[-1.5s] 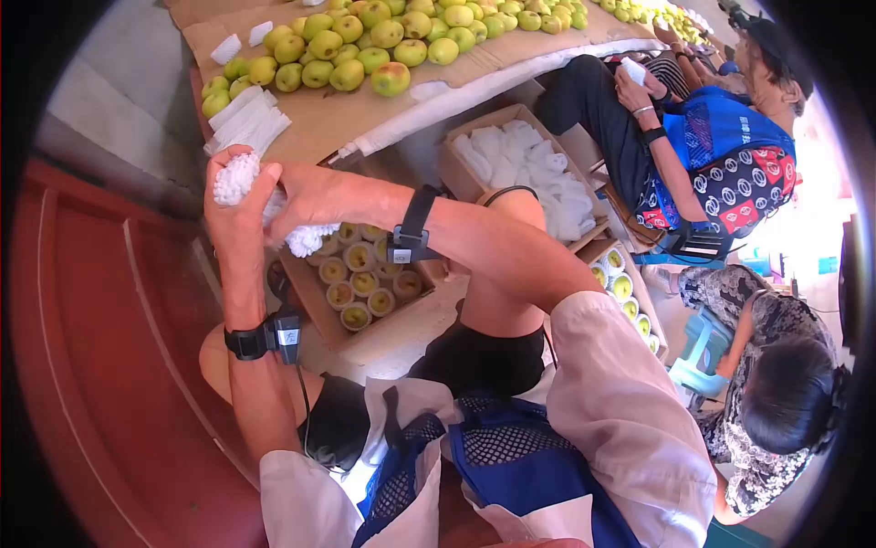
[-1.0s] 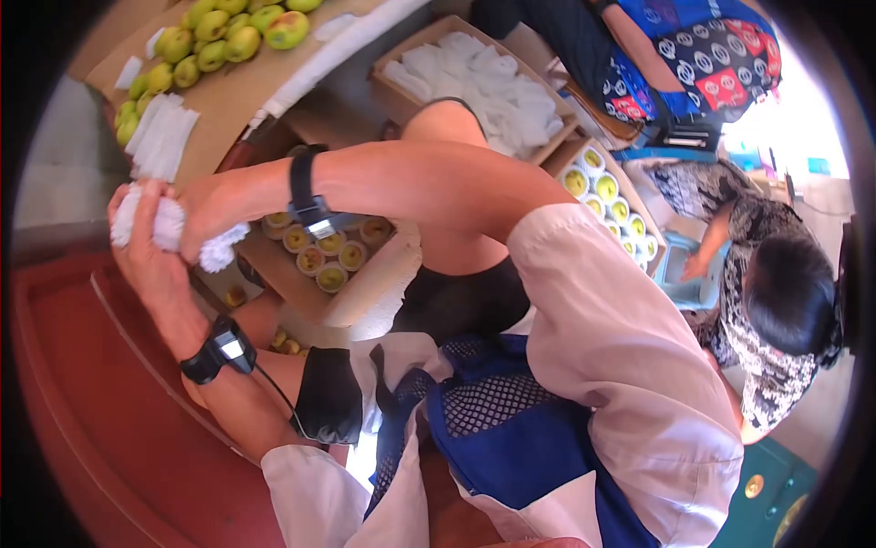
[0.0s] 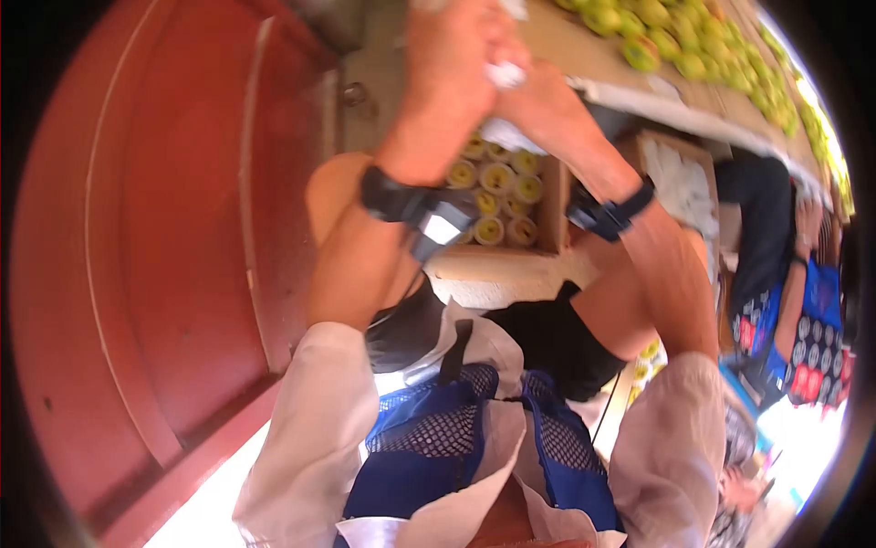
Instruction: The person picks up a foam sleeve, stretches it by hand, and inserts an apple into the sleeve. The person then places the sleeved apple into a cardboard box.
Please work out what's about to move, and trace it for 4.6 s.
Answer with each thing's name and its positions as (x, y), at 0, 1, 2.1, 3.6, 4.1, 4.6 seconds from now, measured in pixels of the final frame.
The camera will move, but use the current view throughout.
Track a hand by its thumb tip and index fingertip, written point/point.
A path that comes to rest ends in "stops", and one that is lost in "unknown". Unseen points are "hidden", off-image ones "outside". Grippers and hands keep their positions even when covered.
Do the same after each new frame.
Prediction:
bunch of white foam net sleeves: (501, 66) (342, 70) hidden (457, 21) outside (488, 17)
white foam net sleeve: (509, 134) (523, 119) (567, 161) (560, 117) (565, 51) (540, 62)
left hand: outside/(490, 7) outside outside/(569, 1) outside outside (474, 39)/(475, 16)
right hand: (474, 96)/(484, 95) (470, 67)/(488, 52) (537, 113)/(542, 89) (498, 70)/(511, 35) (514, 12)/outside (500, 39)/(499, 13)

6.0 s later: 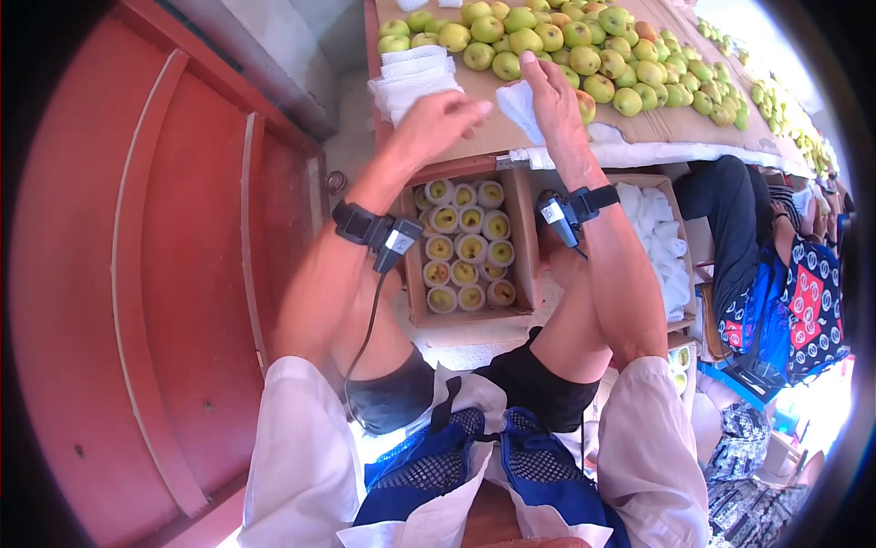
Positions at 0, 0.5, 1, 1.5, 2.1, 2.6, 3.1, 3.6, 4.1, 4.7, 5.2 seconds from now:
white foam net sleeve: (520, 110) (512, 102) (507, 90) (502, 91) (500, 88) (496, 90) (507, 99) (463, 95) (480, 107) (516, 84) (491, 86)
left hand: (489, 113)/(481, 110) (511, 102)/(508, 102) (484, 90)/(481, 87) (481, 95)/(485, 89) (494, 92)/(487, 85) (458, 83)/(464, 72) (472, 97)/(477, 82) (420, 80)/(428, 67) (442, 92)/(454, 87) (459, 70)/(461, 74) (485, 79)/(490, 73)
right hand: (524, 58)/(526, 66) (528, 56)/(501, 69) (541, 61)/(506, 76) (522, 93)/(507, 82) (512, 88)/(514, 82) (539, 87)/(524, 87) (550, 83)/(526, 72) (513, 99)/(523, 83) (522, 100)/(527, 91) (563, 87)/(558, 86) (532, 98)/(523, 102)

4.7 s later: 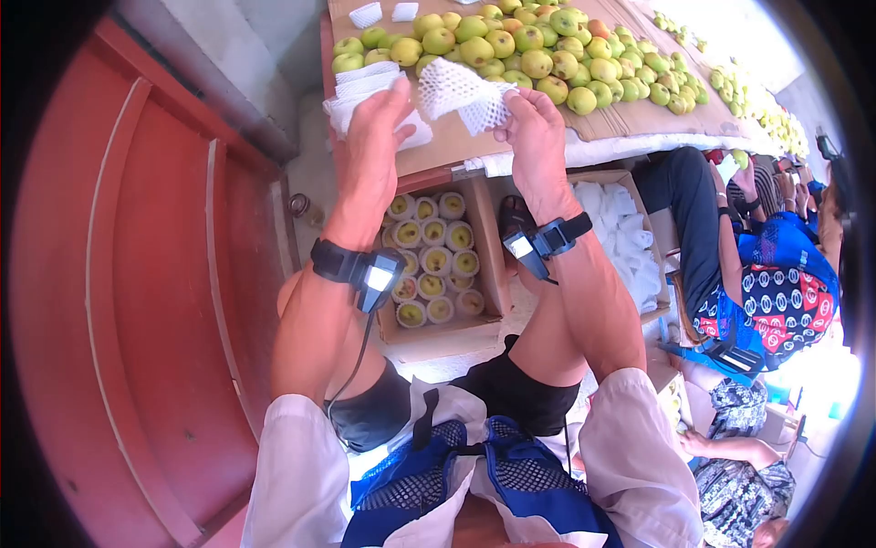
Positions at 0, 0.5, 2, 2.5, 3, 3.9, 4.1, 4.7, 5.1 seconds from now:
white foam net sleeve: (463, 96) (436, 101) (441, 111) (456, 99) (443, 127) (444, 128) (437, 143) (431, 139) (447, 125)
left hand: (403, 88)/(407, 91) (429, 95)/(434, 88) (445, 142)/(446, 110) (457, 136)/(450, 94) (438, 101)/(459, 98) (451, 98)/(461, 107) (431, 96)/(444, 109) (424, 91)/(439, 108) (469, 113)/(475, 129)
right hand: (510, 95)/(506, 94) (479, 108)/(470, 114) (445, 128)/(459, 108) (465, 125)/(474, 95) (450, 136)/(435, 113) (440, 163)/(438, 170) (437, 168)/(431, 174) (432, 172)/(432, 184) (433, 159)/(436, 149)

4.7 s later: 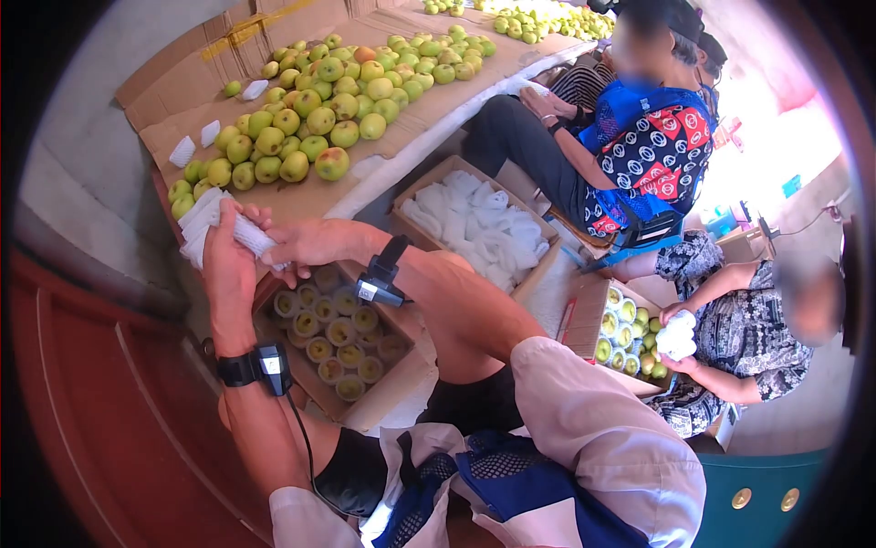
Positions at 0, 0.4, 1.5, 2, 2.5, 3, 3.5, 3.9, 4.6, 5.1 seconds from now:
white foam net sleeve: (249, 234) (255, 217) (237, 211) (247, 230) (258, 248) (230, 255) (225, 240) (255, 231) (180, 245) (174, 248)
left hand: (224, 202)/(242, 207) (260, 198)/(273, 207) (238, 175)/(254, 195) (220, 186)/(245, 203) (201, 206)/(223, 219) (180, 218)/(199, 227) (205, 204)/(219, 211) (265, 210)/(267, 206) (159, 244)/(162, 241) (155, 261)/(156, 257)
right hand: (264, 259)/(272, 269) (262, 249)/(264, 239) (253, 239)/(250, 230) (267, 254)/(276, 249) (249, 279)/(257, 265) (239, 269)/(238, 266) (261, 254)/(261, 238) (285, 256)/(290, 218) (307, 263)/(306, 268) (313, 255)/(307, 263)

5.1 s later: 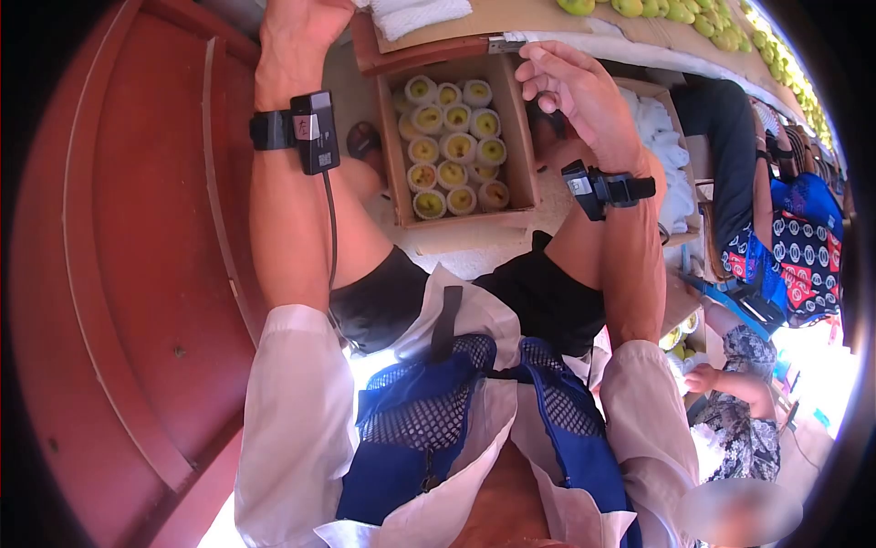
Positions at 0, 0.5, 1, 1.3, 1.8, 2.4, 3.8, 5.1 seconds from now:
left hand: outside outside outside outside outside (340, 139)/(338, 135) (321, 152)/(323, 143) (360, 107)/(373, 100)
right hand: (541, 53)/(522, 56) (545, 53)/(529, 57) (513, 49)/(498, 57) (509, 50)/(494, 57) (473, 43)/(461, 51) (562, 18)/(541, 17) (614, 132)/(603, 137) (602, 196)/(590, 187)

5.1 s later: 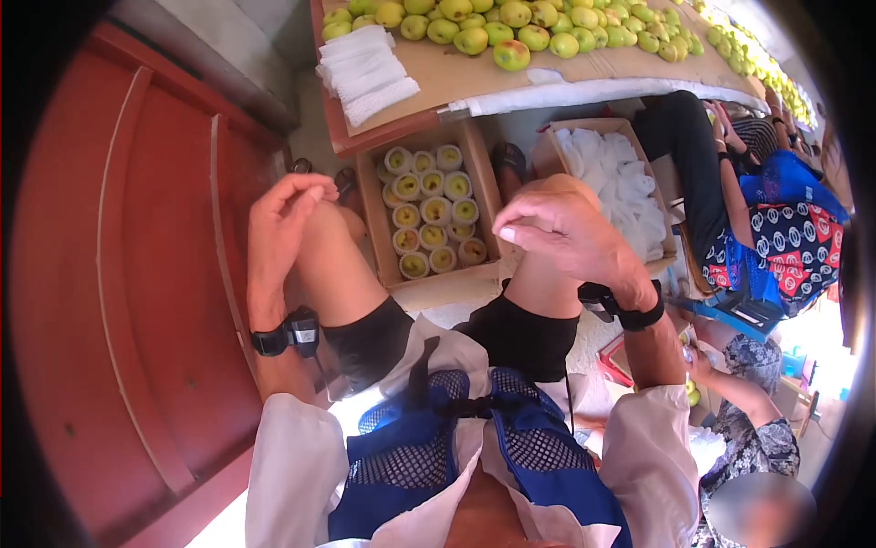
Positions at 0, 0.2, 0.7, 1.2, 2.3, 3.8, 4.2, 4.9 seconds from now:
white foam net sleeve: hidden hidden (368, 79) (366, 71) (341, 67) (394, 69) (392, 71) (395, 76)
left hand: (318, 191)/(328, 184) (287, 130)/(301, 123) (366, 93)/(361, 81) (376, 91)/(370, 80) (331, 67)/(335, 66) (384, 78)/(392, 72) (378, 64)/(389, 61) (386, 75)/(390, 71)
right hand: (509, 233)/(502, 228) (454, 194)/(454, 189) (455, 71)/(451, 73) (419, 93)/(416, 95) (409, 88)/(404, 91) (415, 64)/(412, 62) (414, 67)/(415, 62) (416, 71)/(419, 50)

